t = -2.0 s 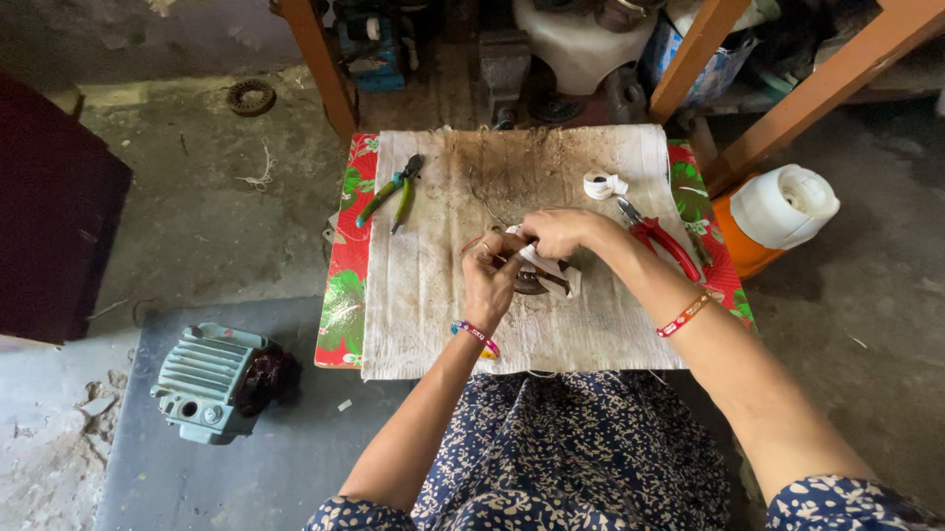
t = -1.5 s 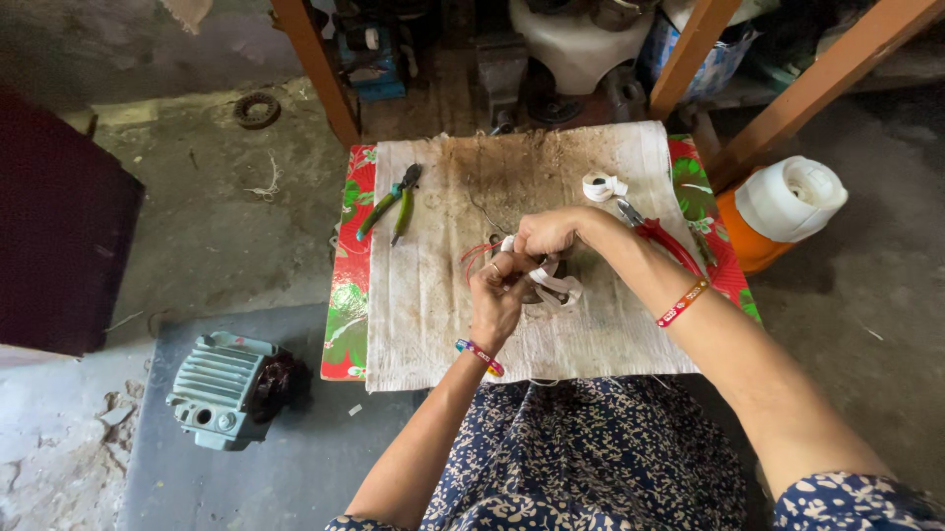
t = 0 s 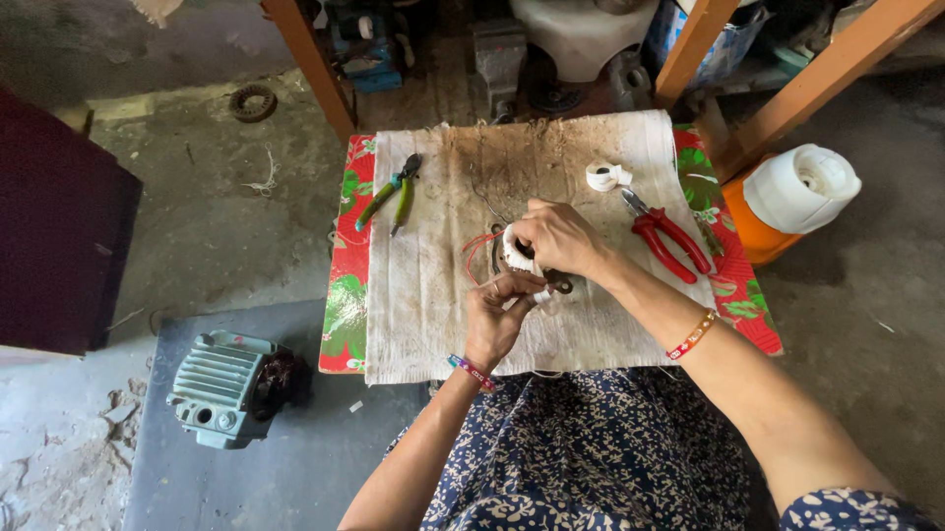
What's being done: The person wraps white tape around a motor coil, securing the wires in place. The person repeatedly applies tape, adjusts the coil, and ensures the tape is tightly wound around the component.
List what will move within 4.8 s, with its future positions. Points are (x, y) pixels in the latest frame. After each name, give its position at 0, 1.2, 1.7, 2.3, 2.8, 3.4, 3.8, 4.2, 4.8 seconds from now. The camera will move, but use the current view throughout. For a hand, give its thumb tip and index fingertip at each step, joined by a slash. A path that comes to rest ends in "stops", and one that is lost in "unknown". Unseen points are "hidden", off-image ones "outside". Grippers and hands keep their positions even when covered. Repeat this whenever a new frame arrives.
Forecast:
white tape strip: (536, 277) (539, 260) (540, 261) (534, 266) (536, 270) (537, 288) (542, 297) (533, 271) (538, 277)
left hand: (536, 299)/(541, 288) (534, 300)/(538, 294) (533, 303)/(536, 297) (524, 306)/(525, 298) (526, 304)/(527, 298) (521, 298)/(523, 293) (528, 308)/(529, 299) (531, 298)/(518, 293) (545, 300)/(534, 284)
right hand: (522, 250)/(526, 249) (547, 200)/(550, 201) (540, 192)/(544, 193) (552, 258)/(546, 248) (555, 254)/(561, 254) (552, 326)/(550, 310) (553, 339)/(551, 330) (552, 243)/(556, 245) (537, 242)/(528, 235)

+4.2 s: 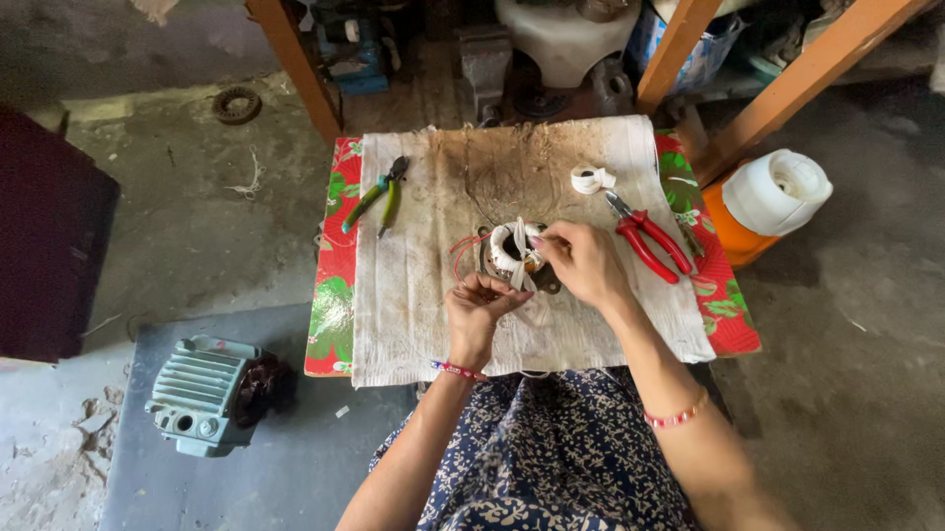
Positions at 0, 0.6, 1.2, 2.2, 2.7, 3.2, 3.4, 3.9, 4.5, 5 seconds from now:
white tape strip: (520, 270) (524, 277) (531, 279) (522, 266) (523, 243) (525, 249) (525, 265) (533, 280) (528, 273) (524, 257)
left hand: (518, 297)/(505, 292) (532, 299)/(521, 283) (553, 303)/(536, 282) (539, 313)/(520, 316) (534, 317)/(515, 313) (533, 322)/(514, 321) (536, 324)/(517, 324) (543, 320)/(520, 323) (542, 319)/(519, 321) (544, 310)/(524, 313)
right hand: (538, 243)/(542, 245) (524, 242)/(515, 236) (509, 249)/(509, 241) (503, 208)/(511, 205) (517, 177)/(522, 179) (523, 193)/(535, 199) (533, 219)/(554, 223) (516, 255)/(533, 246) (521, 234)/(529, 231) (517, 212)/(526, 212)

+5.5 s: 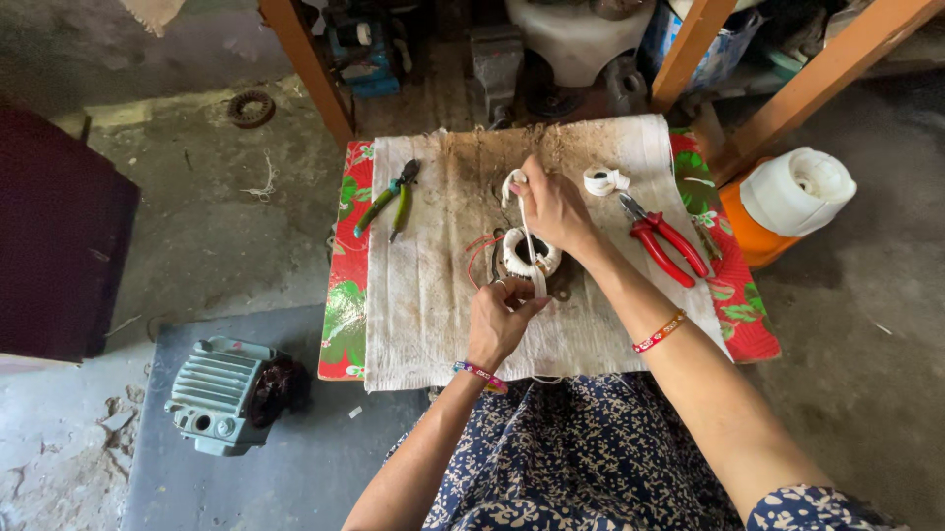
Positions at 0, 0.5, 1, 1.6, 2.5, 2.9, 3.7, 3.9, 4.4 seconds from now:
tape-wrapped motor coil: (527, 258) (533, 262) (532, 262) (533, 252) (531, 242) (542, 235) (545, 246) (537, 250) (534, 254)
white tape strip: (527, 236) (532, 224) (530, 210) (544, 194) (523, 193) (532, 189) (538, 186) (531, 193) (535, 209)
left hand: (543, 300)/(533, 291) (526, 268)/(526, 240) (526, 275)/(530, 263) (542, 273)/(535, 261) (535, 274)/(518, 236) (528, 235)/(520, 220) (553, 225)/(538, 225) (533, 215)/(533, 218) (540, 175)/(539, 177)
right hand: (519, 180)/(529, 168) (527, 181)/(538, 179) (519, 134)/(535, 134) (555, 116)/(564, 112) (536, 181)/(539, 189) (529, 199)/(533, 185) (534, 141)/(543, 129) (545, 145)/(552, 130) (539, 232)/(530, 221)

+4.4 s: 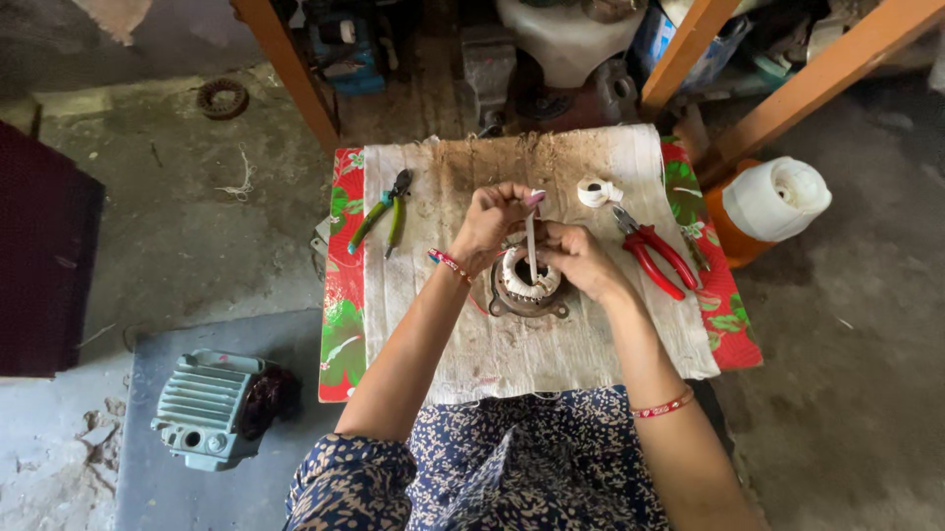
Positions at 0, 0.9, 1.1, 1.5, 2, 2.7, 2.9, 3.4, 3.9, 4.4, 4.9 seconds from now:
left hand: (535, 199)/(534, 201) (514, 174)/(511, 198) (516, 177)/(519, 196) (506, 199)/(483, 190) (551, 302)/(533, 279) (551, 306)/(534, 288) (559, 310)/(535, 286) (549, 298)/(534, 283) (542, 295)/(536, 284) (537, 293)/(536, 281) (543, 286)/(539, 279)
right hand: (533, 255)/(524, 243) (517, 270)/(531, 259) (514, 281)/(523, 258) (526, 265)/(523, 257) (525, 245)/(532, 246) (518, 242)/(525, 244) (522, 238)/(527, 243) (516, 223)/(520, 234) (517, 220)/(522, 232) (517, 217)/(521, 227) (524, 219)/(526, 218)

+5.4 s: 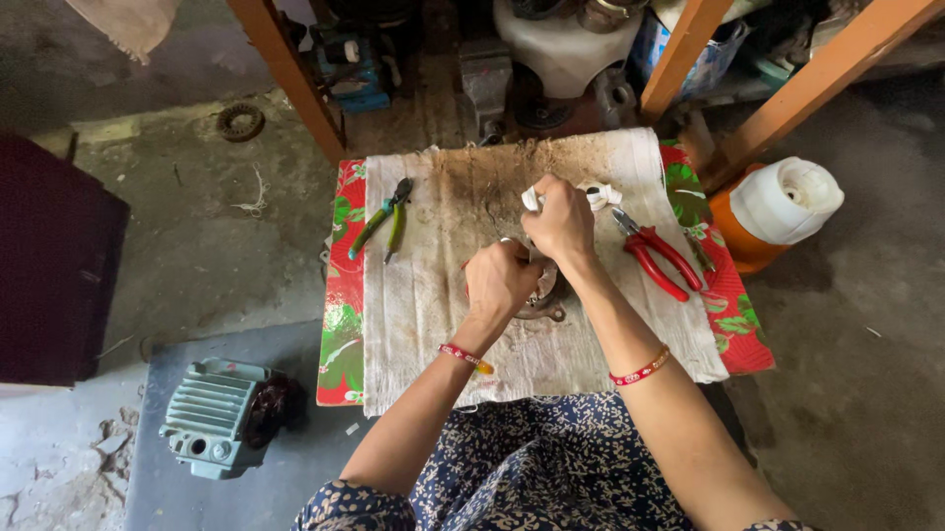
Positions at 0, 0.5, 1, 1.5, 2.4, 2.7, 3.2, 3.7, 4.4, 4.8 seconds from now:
white tape strip: (530, 204) (519, 219) (523, 238) (519, 240) (522, 242) (524, 241) (530, 244) (528, 260) (532, 255) (540, 263)
left hand: (541, 262)/(524, 260) (530, 250)/(520, 260) (521, 234)/(517, 250) (522, 220)/(507, 240) (536, 305)/(527, 290) (533, 306)/(524, 297) (536, 304)/(528, 294) (537, 311)/(528, 290) (534, 262)/(527, 279) (536, 263)/(532, 282)
right hand: (528, 211)/(536, 196) (532, 212)/(539, 183) (525, 261)/(525, 247) (520, 275)/(530, 266) (513, 241)/(518, 247) (516, 238)/(523, 248) (524, 246)/(524, 252) (524, 270)/(532, 273) (541, 267)/(544, 254) (552, 291)/(553, 284)

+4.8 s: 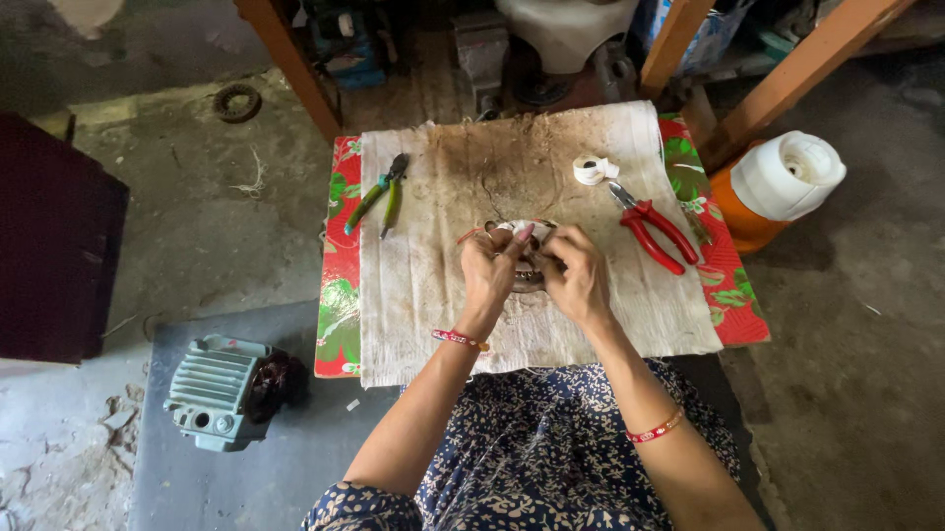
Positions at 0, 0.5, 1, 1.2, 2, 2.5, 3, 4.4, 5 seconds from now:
white tape strip: (532, 230) (539, 246) (534, 269) (531, 269) (544, 278) (553, 270) (558, 278) (540, 283) (545, 299)
left hand: (527, 230)/(524, 250) (536, 262)/(529, 256) (539, 307)/(555, 290) (543, 313)/(559, 298) (528, 277)/(528, 256) (526, 263)/(524, 252) (524, 277)/(527, 269) (538, 283)/(536, 284) (544, 293)/(545, 297)
right hand: (544, 259)/(545, 251) (547, 251)/(548, 249) (591, 249)/(592, 250) (564, 258)/(565, 258) (536, 258)/(533, 263) (542, 247)/(540, 253) (543, 255)/(537, 258) (550, 319)/(553, 313) (620, 304)/(625, 300)

